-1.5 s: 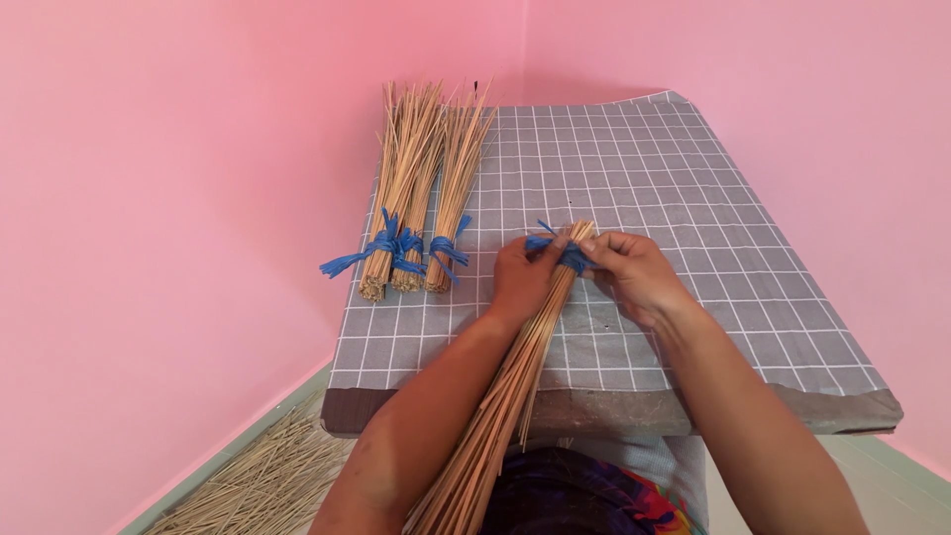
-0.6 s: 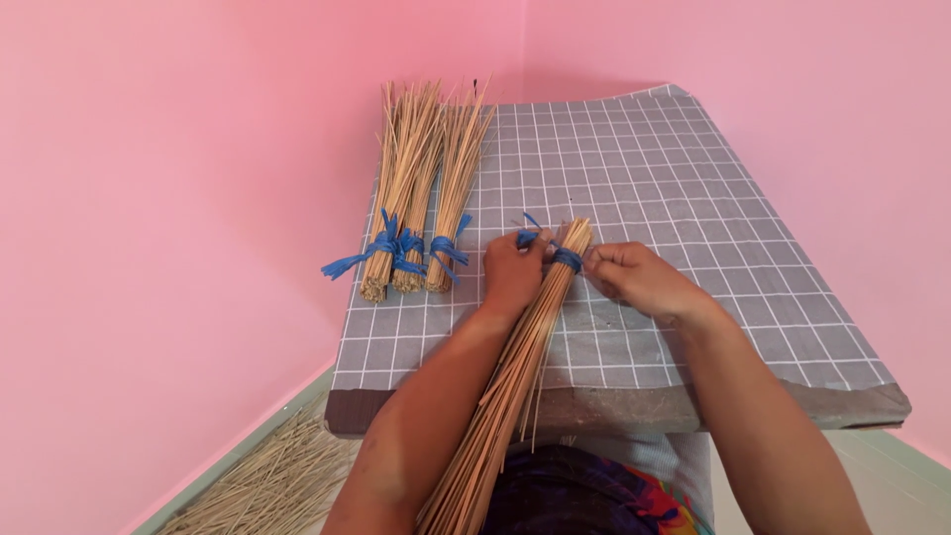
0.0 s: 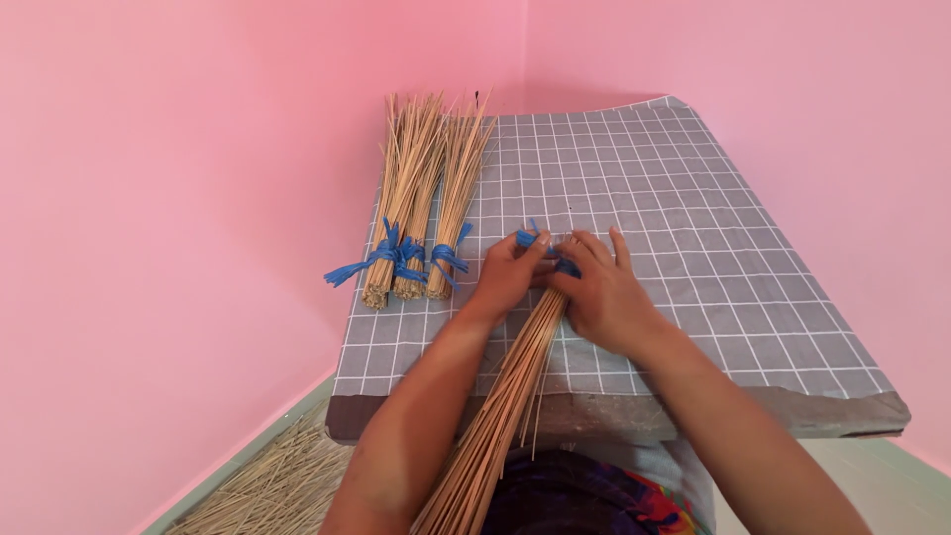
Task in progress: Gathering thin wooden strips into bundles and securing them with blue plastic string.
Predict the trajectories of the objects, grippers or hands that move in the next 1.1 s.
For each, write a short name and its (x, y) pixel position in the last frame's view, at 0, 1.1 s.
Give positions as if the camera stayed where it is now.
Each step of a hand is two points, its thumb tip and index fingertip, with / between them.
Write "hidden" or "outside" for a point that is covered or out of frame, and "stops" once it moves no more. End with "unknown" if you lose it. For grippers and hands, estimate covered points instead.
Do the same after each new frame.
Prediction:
bundle of thin wooden strips: (513, 383) (537, 205)
left hand: (552, 239)/(553, 242) (549, 235)/(525, 200)
right hand: (572, 299)/(549, 283) (577, 246)/(544, 278)

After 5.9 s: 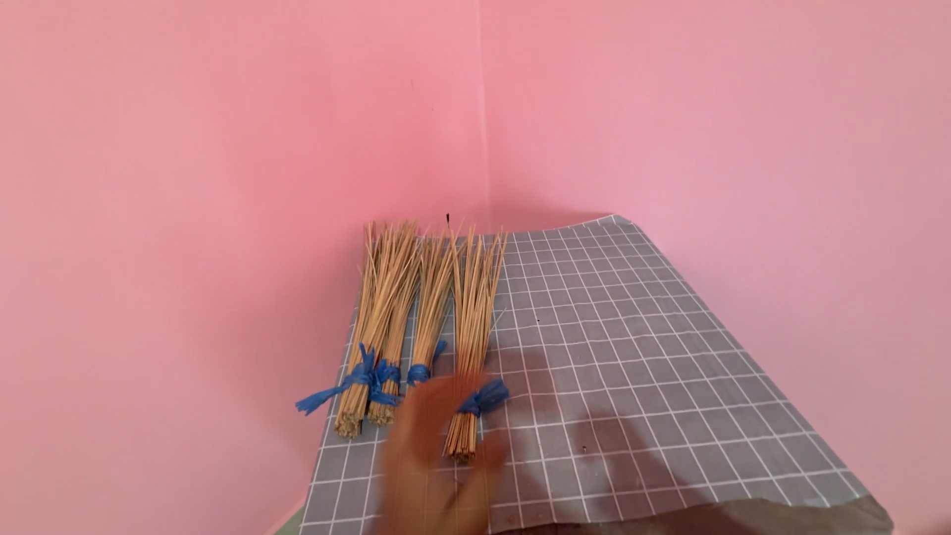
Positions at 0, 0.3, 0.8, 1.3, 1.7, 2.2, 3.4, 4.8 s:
bundle of thin wooden strips: (473, 345) (481, 346) (508, 336) (516, 342) (506, 336) (484, 317) (534, 287) (537, 277)
blue plastic string: (478, 400) (509, 404) (534, 390) (521, 395) (508, 415) (505, 401) (530, 365) (536, 343)
left hand: (520, 429)/(497, 373) (512, 414)/(493, 375) (517, 368)/(503, 332) (516, 365)/(493, 329) (516, 368)/(498, 340) (495, 348)/(502, 334) unknown
right hand: (743, 460)/(710, 397) (569, 396)/(552, 367) (542, 353)/(538, 336) (533, 354)/(523, 340) (544, 377)/(530, 362) (551, 367)/(535, 362) (536, 381)/(537, 337) (543, 363)/(548, 319)

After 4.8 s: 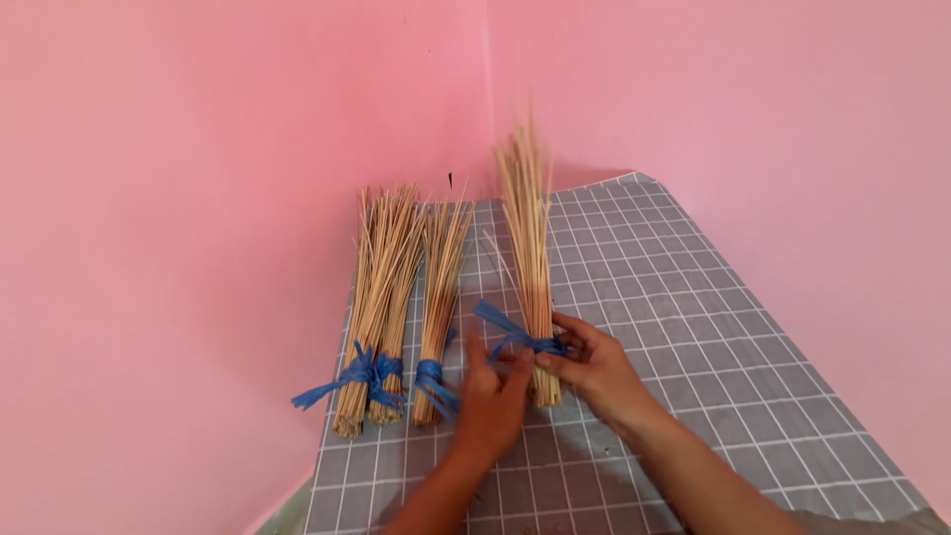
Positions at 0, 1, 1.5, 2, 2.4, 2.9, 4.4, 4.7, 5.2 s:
bundle of thin wooden strips: (533, 275) (515, 252) (514, 305) (519, 306) (518, 316) (515, 321) (598, 279) (604, 287) (615, 292)
blue plastic string: (535, 343) (509, 329) (508, 364) (509, 363) (508, 361) (509, 363) (526, 395) (530, 397) (526, 384)
left hand: (522, 357)/(487, 327) (515, 338)/(519, 327) (513, 372)/(522, 369) (518, 378)/(525, 366) (515, 375)/(508, 368) (493, 368)/(499, 362) (528, 382)/(532, 368) (518, 377)/(527, 375) (502, 369)/(494, 349)
right hand: (544, 365)/(547, 316) (535, 347)/(537, 341) (537, 383)/(531, 372) (532, 376)/(526, 363) (532, 370)/(525, 362) (536, 368)/(532, 364) (547, 353)/(543, 339) (551, 353)/(549, 332) (559, 347)/(548, 329)

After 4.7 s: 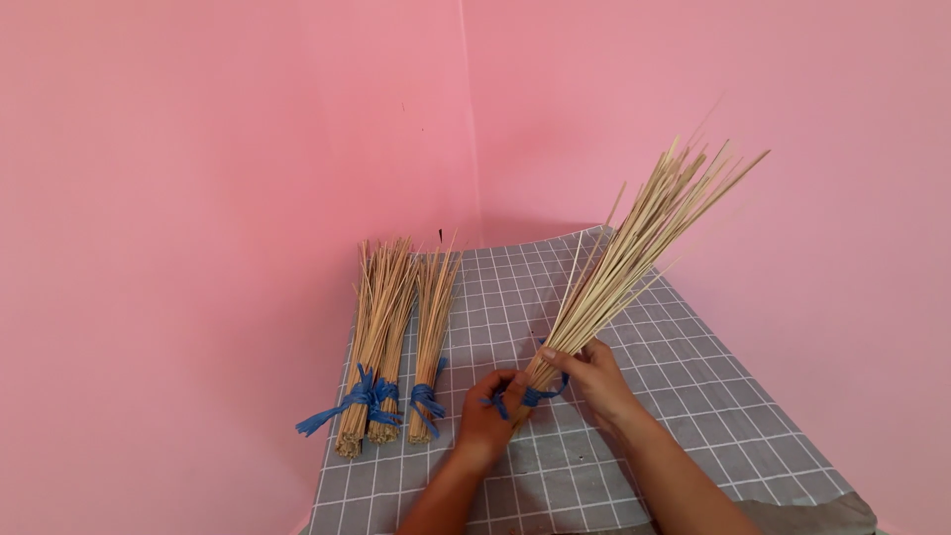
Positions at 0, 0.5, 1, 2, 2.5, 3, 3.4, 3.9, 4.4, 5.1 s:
bundle of thin wooden strips: (597, 294) (608, 298) (605, 298) (623, 309) (625, 311) (596, 285) (619, 299) (624, 309) (610, 319) (605, 327)
blue plastic string: (532, 397) (528, 384) (524, 392) (526, 400) (530, 403) (530, 413) (538, 415) (528, 411) (550, 416) (550, 416)
blue plastic string: (423, 395) (423, 395) (423, 395) (423, 395) (423, 395) (423, 395) (423, 395) (423, 395) (423, 395) (452, 374)
left hand: (521, 379)/(528, 378) (505, 372)/(496, 354) (540, 403)/(531, 379) (544, 421)/(525, 359) (512, 385)/(522, 381) (547, 403)/(545, 401) (559, 423)/(556, 421) (540, 421)/(507, 368) (525, 389)/(496, 351) (453, 387)/(432, 369)
right hand: (551, 356)/(548, 336) (558, 349)/(547, 333) (552, 352)/(542, 336) (566, 341)/(561, 337) (576, 337)/(572, 331) (563, 344)/(551, 323) (566, 344)/(565, 337) (618, 346)/(620, 328) (635, 371)/(630, 328) (624, 360)/(628, 331)

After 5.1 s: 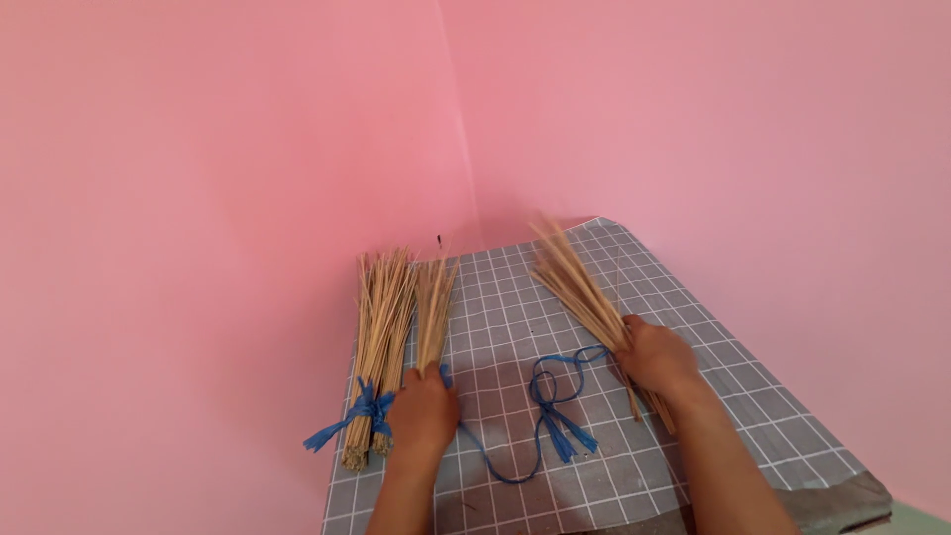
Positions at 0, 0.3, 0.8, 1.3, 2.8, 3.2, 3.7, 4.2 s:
bundle of thin wooden strips: (429, 349) (436, 345) (466, 281) (484, 293) (427, 326) (419, 326) (427, 325) (427, 326)
blue plastic string: (446, 376) (447, 375) (475, 365) (494, 372) (485, 394) (481, 392) (488, 394) (482, 384)
left hand: (453, 389)/(432, 371) (436, 385)/(430, 357) (463, 361)/(455, 327) (482, 359)/(468, 323) (474, 353)/(474, 351) (463, 351)/(467, 352) (473, 354)/(476, 349) (478, 356)/(481, 352)
right hand: (624, 356)/(627, 327) (623, 351)/(625, 318) (620, 341)/(632, 335) (625, 367)/(627, 324) (517, 403)/(513, 397) (518, 403)/(512, 399) (513, 400)/(508, 392) (491, 415)/(489, 407)

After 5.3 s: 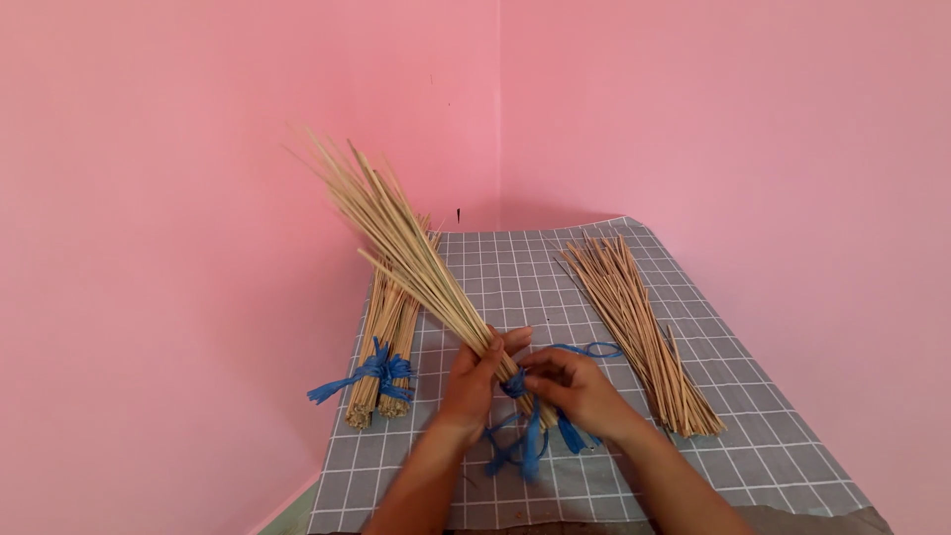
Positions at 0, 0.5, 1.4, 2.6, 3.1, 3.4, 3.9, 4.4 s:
bundle of thin wooden strips: (443, 294) (436, 294) (431, 262) (364, 271) (350, 253) (422, 266) (533, 235) (636, 249)
blue plastic string: (517, 391) (525, 396) (525, 384) (514, 404) (527, 393) (522, 402) (512, 416) (512, 416)
left hand: (496, 343)/(506, 332) (504, 346)/(523, 334) (505, 346)/(509, 336) (448, 329)/(449, 325) (451, 332)/(452, 329) (481, 339)/(491, 329) (543, 400)/(537, 353) (486, 375)/(471, 346)
right hand: (534, 383)/(524, 371) (537, 375)/(524, 359) (512, 405)/(517, 350) (515, 405)/(519, 354) (517, 399)/(517, 367) (487, 417)/(482, 377) (517, 351)/(509, 350) (615, 315)/(620, 302)

